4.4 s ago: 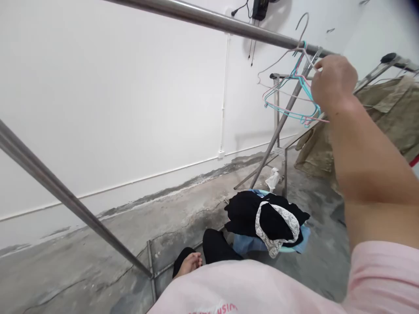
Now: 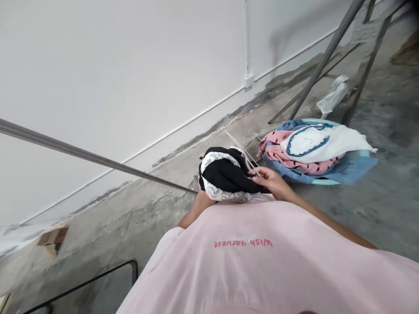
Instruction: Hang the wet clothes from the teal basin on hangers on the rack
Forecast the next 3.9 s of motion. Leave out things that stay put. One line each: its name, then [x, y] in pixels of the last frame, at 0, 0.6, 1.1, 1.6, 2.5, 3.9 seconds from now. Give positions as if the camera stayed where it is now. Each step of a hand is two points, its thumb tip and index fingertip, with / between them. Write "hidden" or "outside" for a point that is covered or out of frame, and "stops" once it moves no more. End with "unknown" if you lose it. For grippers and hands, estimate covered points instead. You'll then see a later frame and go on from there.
pale pink hanger: [244, 154] [324, 97] [367, 141] [338, 121] [340, 126] [256, 167]
black garment with white lace collar: [226, 174] [269, 163] [292, 173] [280, 169] [240, 172] [235, 180]
right hand: [252, 179]/[252, 175] [304, 138]/[309, 130] [296, 143]/[301, 138] [280, 148]/[280, 142] [371, 134]/[343, 146] unknown

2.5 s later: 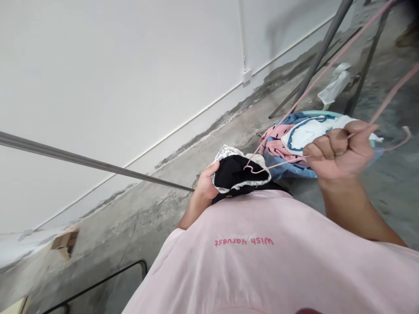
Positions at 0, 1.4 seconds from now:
pale pink hanger: [340, 118] [256, 165]
left hand: [220, 160]/[228, 162] [215, 167]/[214, 161]

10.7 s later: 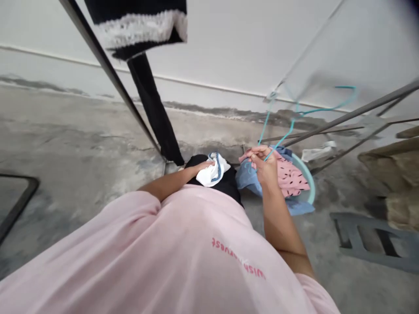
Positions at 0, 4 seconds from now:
teal hanger: [285, 122] [276, 174]
white top with blue trim: [213, 170] [224, 191]
left hand: [214, 164]/[216, 169] [229, 161]/[230, 155]
right hand: [250, 156]/[254, 152] [234, 209]/[236, 211]

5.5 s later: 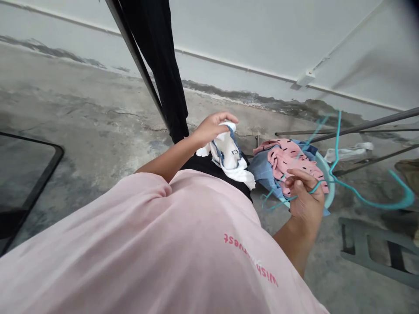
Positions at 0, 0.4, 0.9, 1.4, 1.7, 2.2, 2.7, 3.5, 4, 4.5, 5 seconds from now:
teal hanger: [324, 170] [316, 183] [324, 154] [293, 156] [328, 158] [270, 148] [257, 155] [281, 166] [272, 122] [395, 109] [377, 140]
white top with blue trim: [226, 155] [226, 147] [231, 152] [224, 144] [225, 147] [225, 152] [227, 144] [244, 161] [250, 167] [297, 145] [308, 110]
left hand: [231, 130]/[237, 123] [236, 124]/[242, 122] [246, 134]/[250, 135] [223, 114]/[227, 112] [238, 126]/[241, 126] [242, 134]/[243, 133] [217, 112]/[219, 107] [234, 137]/[232, 130] [218, 104]/[216, 106] [246, 142]/[245, 138] [272, 191]/[286, 179]
right hand: [294, 181]/[293, 173] [336, 191]/[327, 178] [362, 150]/[321, 156] [305, 159]/[288, 163] [336, 176]/[309, 175] [284, 159]/[270, 161] [268, 162]/[265, 166] [272, 165]/[270, 163] [307, 189]/[303, 182] [361, 192]/[349, 189] [290, 184]/[303, 176]

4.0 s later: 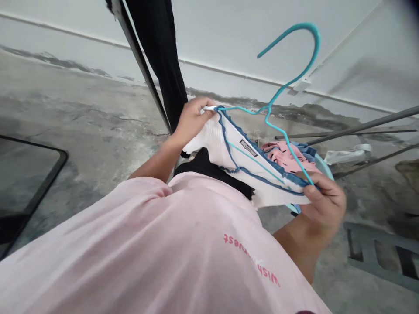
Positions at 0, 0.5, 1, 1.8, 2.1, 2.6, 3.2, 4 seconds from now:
teal hanger: [268, 122] [378, 107] [365, 135] [332, 147] [341, 156] [315, 172] [299, 138] hidden
white top with blue trim: [249, 166] [294, 143] [301, 111] [291, 153] [303, 152] [261, 162] [266, 163] hidden
left hand: [218, 107]/[216, 109] [244, 142]/[244, 138] [270, 187]/[284, 176] [250, 187]/[257, 179] [252, 178]/[248, 180] [249, 153]/[248, 152] [255, 164]/[250, 167] unknown
right hand: [305, 185]/[300, 179] [355, 185]/[343, 184] [287, 180]/[300, 173] [266, 164]/[276, 158] [269, 162]/[279, 162] [266, 175]/[264, 173] [268, 163]/[270, 157] [236, 170]/[232, 171]

